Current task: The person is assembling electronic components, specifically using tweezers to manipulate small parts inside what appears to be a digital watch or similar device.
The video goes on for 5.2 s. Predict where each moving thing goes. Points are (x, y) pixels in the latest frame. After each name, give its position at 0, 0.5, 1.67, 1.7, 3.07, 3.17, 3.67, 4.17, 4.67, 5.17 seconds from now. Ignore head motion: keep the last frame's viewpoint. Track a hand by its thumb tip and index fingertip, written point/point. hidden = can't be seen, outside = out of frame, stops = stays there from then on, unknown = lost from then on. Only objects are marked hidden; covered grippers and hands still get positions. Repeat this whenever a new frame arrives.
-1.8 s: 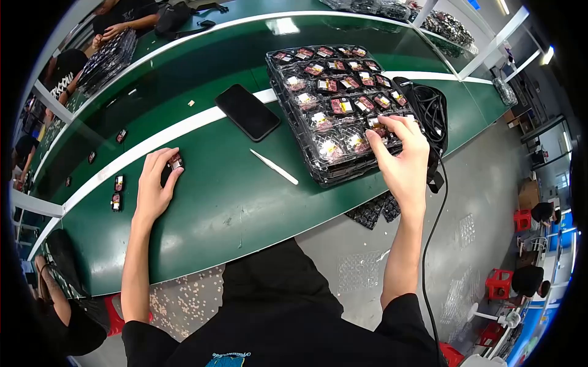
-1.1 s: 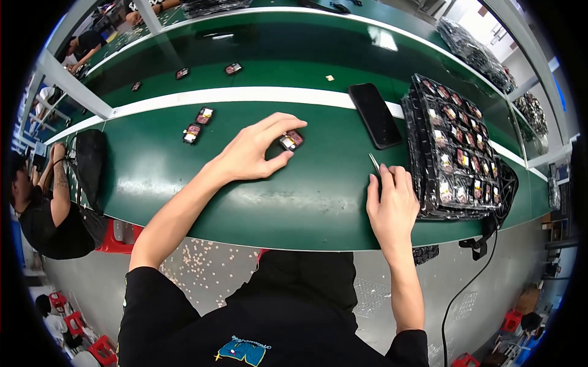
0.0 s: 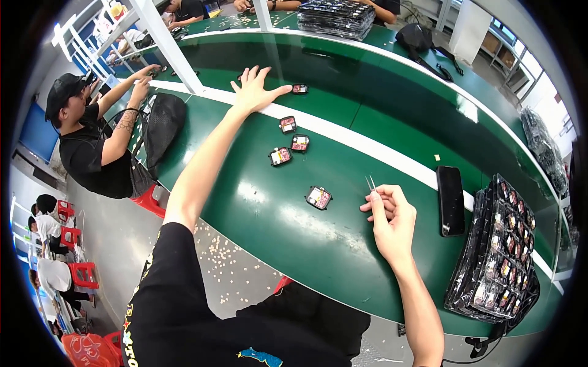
metal tweezers: (374, 190) (369, 190) (418, 199) (418, 200) (387, 262) (388, 261) (385, 258) (387, 261) stops
open black watch case with red board: (300, 89) (300, 89) (380, 235) (379, 241) (366, 248) (366, 248) (368, 246) (364, 249) stops
open black watch case with red board: (249, 73) (259, 69) (258, 124) stops
left hand: (288, 91)/(265, 69) (259, 78)/(261, 70) (367, 250)/(387, 245) (368, 253)/(386, 247) (346, 266)/(366, 236) (347, 264)/(367, 235) (349, 258)/(368, 233) (345, 265)/(364, 232) (343, 267)/(364, 234) (345, 269)/(362, 240)
right hand: (374, 194)/(374, 195) (370, 195)/(369, 196) (426, 191)/(411, 190) (426, 193)/(411, 193) (386, 260)/(386, 258) (386, 258)/(387, 257) (387, 260)/(388, 250) (385, 261)/(386, 253) (384, 263)/(384, 254) (383, 264)/(381, 256)

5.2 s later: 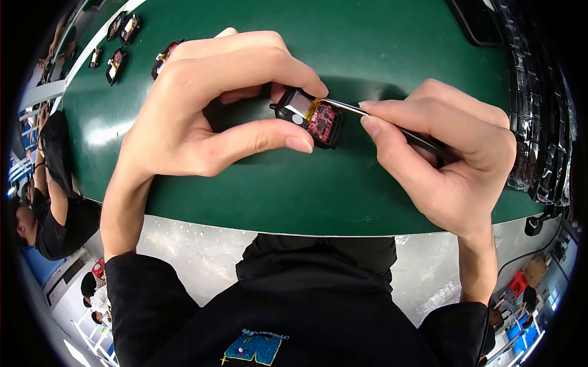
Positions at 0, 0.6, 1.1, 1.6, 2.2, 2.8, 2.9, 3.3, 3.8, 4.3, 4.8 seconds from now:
metal tweezers: (386, 125) (441, 147) (442, 133) (425, 126) (435, 128) (434, 126) (438, 128) (439, 127) (433, 126) (437, 125) (430, 121)
open black watch case with red board: (164, 59) (164, 59) (164, 59) (164, 59) (164, 59) (379, 103) (383, 100) (381, 109) (383, 109) (384, 102) (380, 100)
left hand: (299, 169)/(309, 89) (300, 154)/(320, 89) unknown
right hand: (382, 125)/(370, 108) (430, 141)/(434, 124) (433, 124)/(436, 105) (421, 120)/(419, 103) (426, 121)/(430, 105) (432, 133)/(430, 114) (437, 134)/(435, 118) (434, 127)/(431, 119) (427, 123)/(424, 116) (434, 125)/(434, 110) (427, 121)/(429, 101)

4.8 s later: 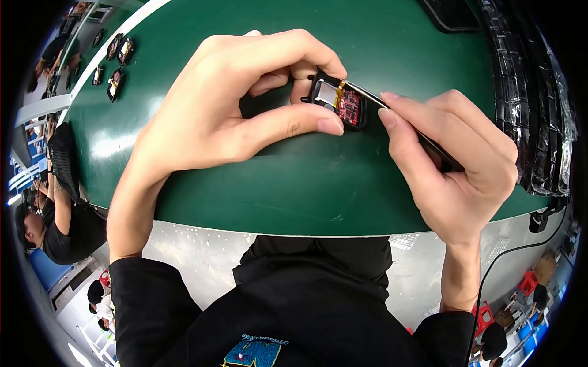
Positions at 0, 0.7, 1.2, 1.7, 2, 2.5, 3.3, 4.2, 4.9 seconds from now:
metal tweezers: (397, 117) (396, 123) (396, 123) (396, 128) (394, 132) (418, 121) (415, 118) (427, 109) (410, 138)
open black watch case with red board: (337, 101) (326, 113) (326, 113) (328, 118) (324, 115) (318, 123) hidden hidden hidden
open black watch case with red board: hidden hidden hidden hidden hidden hidden hidden (245, 9) (331, 109)
left hand: (313, 129)/(332, 74) (304, 148)/(323, 84) (300, 141)/(320, 83) (313, 151)/(326, 90) (304, 147)/(321, 89) (307, 157)/(321, 98) unknown
right hand: (396, 117)/(391, 96) (391, 126)/(385, 111) (390, 126)/(384, 111) (391, 131)/(386, 116) (392, 133)/(385, 119) (412, 117)/(412, 103) (407, 112)/(408, 91) (417, 106)/(417, 93) (402, 136)/(401, 123)

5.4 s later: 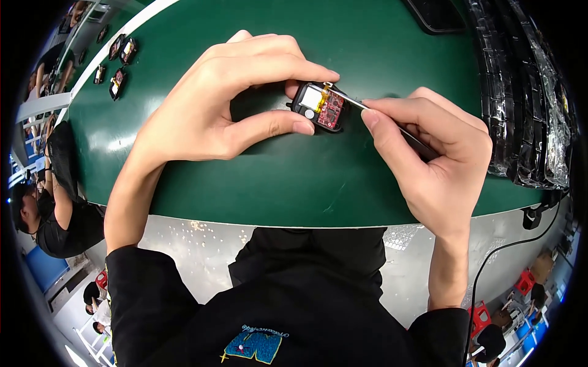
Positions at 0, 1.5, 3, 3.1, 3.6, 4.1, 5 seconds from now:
metal tweezers: (379, 119) (378, 122) (376, 126) (375, 125) (373, 130) (401, 123) (393, 113)
open black watch case with red board: (319, 106) (315, 109) (311, 110) (309, 110) (305, 111) (298, 111) hidden
left hand: (292, 137)/(329, 79) (287, 140)/(315, 85) (277, 134)/(312, 92) (277, 134)/(312, 92) (272, 138)/(308, 93) (292, 138)/(315, 87) (549, 154)/(561, 129)
right hand: (376, 117)/(372, 107) (376, 124)/(370, 110) (371, 126)/(365, 112) (370, 127)/(364, 114) (367, 129)/(362, 115) (393, 114)/(393, 100) (384, 110)/(381, 102)

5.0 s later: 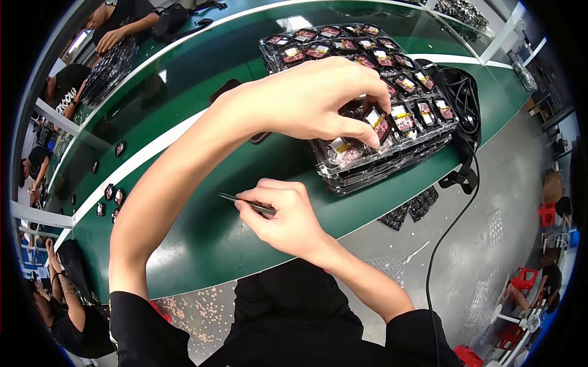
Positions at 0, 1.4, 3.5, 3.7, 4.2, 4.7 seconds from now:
metal tweezers: (248, 203) (254, 200) (244, 214) stops
open black watch case with red board: (377, 124) (202, 204) (222, 220) (218, 223) stops
left hand: (368, 142)/(377, 110) (213, 222)/(203, 183) (218, 242)/(216, 208) (211, 243)/(214, 210) stops
right hand: (241, 204)/(240, 200) (249, 199)/(247, 191) (247, 214)/(236, 207) (249, 218)/(239, 211) stops

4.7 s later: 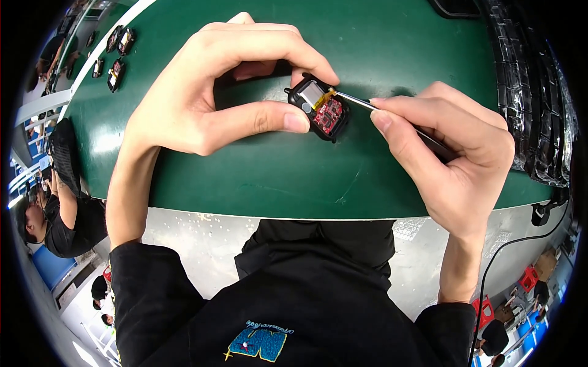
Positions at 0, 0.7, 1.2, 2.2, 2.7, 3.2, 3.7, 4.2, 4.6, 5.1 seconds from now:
left hand: (282, 140)/(316, 78) (285, 134)/(319, 76) (285, 135)/(316, 76) (291, 128)/(312, 77) (286, 134)/(311, 76) (281, 135)/(315, 78) (282, 138)/(317, 82) (280, 137)/(322, 80) (286, 142)/(326, 85) (292, 148)/(326, 92)

